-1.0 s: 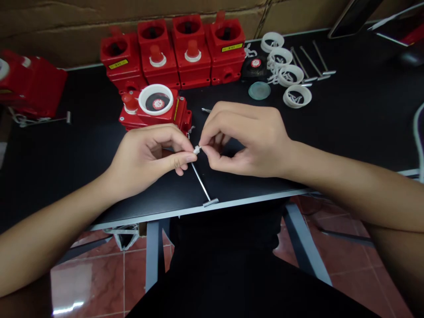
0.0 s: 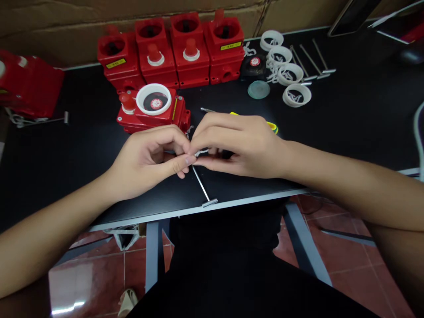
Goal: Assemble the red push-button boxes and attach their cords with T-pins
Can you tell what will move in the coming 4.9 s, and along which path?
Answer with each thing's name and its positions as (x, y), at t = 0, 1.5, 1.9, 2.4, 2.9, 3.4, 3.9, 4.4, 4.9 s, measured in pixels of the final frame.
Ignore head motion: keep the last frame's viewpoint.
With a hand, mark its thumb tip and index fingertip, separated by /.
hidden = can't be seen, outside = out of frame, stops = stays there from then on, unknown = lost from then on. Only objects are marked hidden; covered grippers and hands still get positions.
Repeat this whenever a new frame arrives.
assembled red push-button box with white ring: (153, 110) (153, 110) (153, 110) (153, 110) (161, 118) (132, 129) (71, 116) (66, 95) (58, 75)
metal T-pin: (201, 184) (201, 184) (201, 184) (201, 184) (197, 180) (209, 156) (141, 143) (105, 115) (94, 111)
white cord: (198, 153) (195, 151) (197, 155) (196, 154) (186, 145) (172, 148) (101, 144) (86, 120) hidden
left hand: (214, 165)/(190, 164) (199, 161)/(187, 164) (191, 161)/(185, 170) (187, 162)/(181, 171) (176, 136)/(184, 108) (140, 127)/(140, 120) (87, 119)/(68, 104) (80, 87)/(65, 74) (85, 72)/(84, 66)
right hand: (193, 158)/(191, 159) (206, 143)/(203, 150) (210, 144)/(207, 151) (206, 143)/(200, 147) (200, 192)/(208, 173) (228, 162)/(233, 168) (159, 143)/(159, 140) (109, 136)/(109, 116) (143, 139)/(142, 140)

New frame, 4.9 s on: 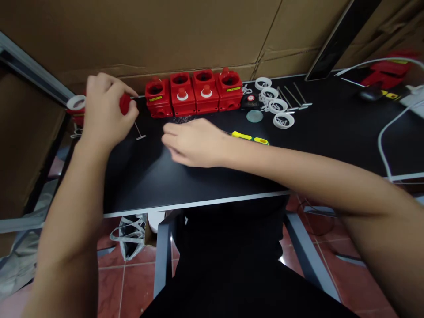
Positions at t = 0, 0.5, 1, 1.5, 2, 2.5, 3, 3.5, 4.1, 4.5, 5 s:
assembled red push-button box with white ring: (122, 104) (114, 108) stops
red box base with black switch: (161, 110) (161, 110) (158, 114) (157, 120) (165, 125) (163, 124) (191, 146) (196, 148) (203, 150) (207, 151) (206, 157)
red box cover with round opening and lamp: (156, 90) (156, 90) (150, 98) (146, 105) (156, 112) (154, 112) (187, 134) (194, 136) (200, 135) (205, 137) (204, 143)
white plastic ring: (284, 120) (284, 120) (284, 120) (284, 120) (284, 120) (284, 120) (285, 118) (279, 120) (276, 119) (275, 119) (263, 124)
bunch of small screws: (283, 122) (283, 122) (283, 122) (283, 122) (283, 122) (283, 122) (284, 120) (279, 122) (276, 122) (274, 121) (262, 126)
left hand: (134, 102)/(134, 98) (161, 123)/(159, 102) (158, 113)/(150, 97) (153, 115)/(145, 109) (160, 124)/(153, 117) (160, 126)/(152, 126) (187, 157)/(189, 146) (187, 143)/(186, 124) (187, 150)/(187, 134) (192, 151)/(181, 146) (196, 162)/(193, 122)
right hand: (171, 147)/(168, 148) (282, 61)/(276, 72) (288, 85)/(289, 90) (286, 91)/(298, 98) (283, 106)/(298, 114) (275, 108)/(294, 116) (272, 119)/(295, 119) (266, 129)/(285, 124) (261, 130)/(281, 126) (262, 130)/(280, 126) (257, 134)/(259, 127)

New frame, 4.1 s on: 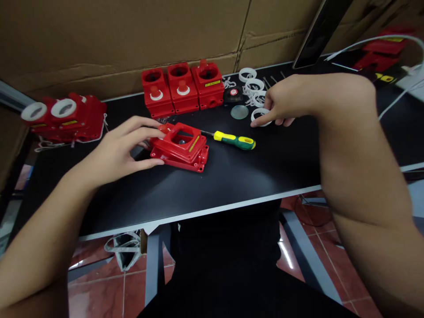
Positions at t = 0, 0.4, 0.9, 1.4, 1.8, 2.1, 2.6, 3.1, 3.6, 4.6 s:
red box base with black switch: (182, 157) (185, 159) (187, 164) (185, 169) (187, 173) (187, 173) (187, 172) (188, 174) (176, 146) (167, 133)
red box cover with round opening and lamp: (178, 140) (182, 143) (183, 149) (181, 152) (181, 154) (181, 155) (182, 164) (183, 165) (162, 134) (187, 173)
white plastic ring: (261, 117) (260, 117) (247, 123) (222, 130) (224, 128) (224, 121) (214, 96) (190, 158) (196, 110) (195, 168)
yellow and green screwdriver: (227, 138) (227, 138) (227, 138) (219, 146) (219, 146) (219, 146) (219, 146) (219, 146) (219, 146) hidden
bunch of small screws: (261, 119) (260, 118) (247, 125) (221, 132) (222, 130) stops
left hand: (163, 158)/(165, 139) (169, 160)/(158, 155) (176, 171)/(170, 126) (178, 182)/(176, 135) (176, 171)/(174, 141) (178, 171)/(177, 141) (184, 186)/(182, 153) (188, 188)/(183, 154) (170, 155)/(158, 121) (189, 190)/(184, 159)
right hand: (249, 128)/(269, 123) (249, 127)/(268, 123) (244, 132)/(246, 125) (221, 139)/(215, 130) (222, 139)/(218, 130) (220, 133)/(218, 123) (204, 116)/(209, 88) (190, 170)/(180, 158) (189, 133)/(197, 127) (197, 178)/(185, 165)

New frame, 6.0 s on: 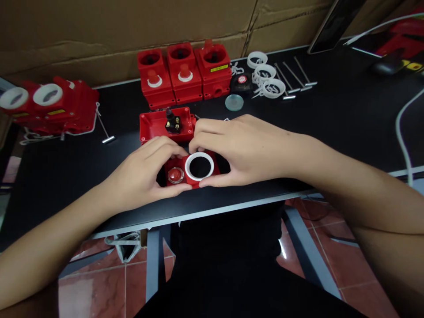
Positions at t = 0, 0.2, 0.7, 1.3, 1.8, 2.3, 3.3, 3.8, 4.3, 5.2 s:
right hand: (194, 181)/(193, 156) (198, 177)/(192, 160) (202, 179)/(191, 162) (199, 179)/(191, 161) (195, 181)/(195, 159) (204, 176)/(190, 167) (193, 178)/(190, 160) (212, 171)/(188, 172) (192, 181)/(190, 157) (211, 173)/(190, 172)

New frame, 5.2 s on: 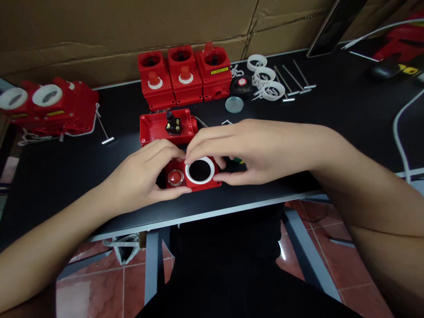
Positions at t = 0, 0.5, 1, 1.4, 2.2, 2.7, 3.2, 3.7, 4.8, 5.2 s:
left hand: (192, 188)/(186, 163) (191, 187)/(186, 164) (190, 185)/(183, 161) (190, 185)/(184, 162) (190, 187)/(186, 164) (185, 182)/(185, 163) (193, 189)/(187, 163) (193, 193)/(187, 167) (184, 181)/(184, 156) (144, 126)/(135, 99)
right hand: (211, 176)/(191, 174) (193, 182)/(198, 160) (214, 171)/(188, 173) (193, 182)/(188, 160) (199, 181)/(194, 162) (206, 177)/(190, 172) (193, 186)/(192, 160) (202, 190)/(191, 172) (240, 105)/(234, 111) (234, 122)/(234, 125)

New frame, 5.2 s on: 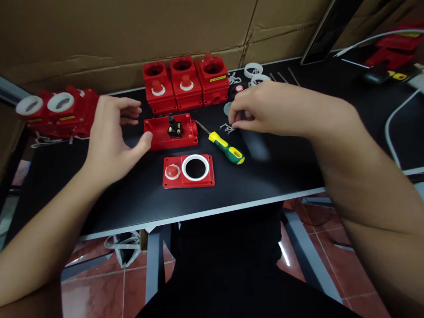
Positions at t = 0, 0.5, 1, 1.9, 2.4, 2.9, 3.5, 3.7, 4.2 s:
red box base with black switch: (170, 132) (172, 132) (178, 138) (183, 142) stops
black label with red and white emblem: (239, 88) (239, 88) (239, 88) (240, 87) (239, 86) (240, 88) (240, 82) (242, 82) (228, 71)
left hand: (148, 129)/(141, 105) (157, 142)/(154, 118) (165, 148)/(163, 129) (170, 154)/(169, 134) stops
right hand: (232, 125)/(232, 128) (235, 123)/(236, 129) (241, 112)/(238, 110) (243, 102)/(240, 95) (241, 94)/(244, 92) (249, 92)/(247, 91) (251, 94)/(251, 87) (246, 94)/(251, 89) (219, 94)/(245, 77)

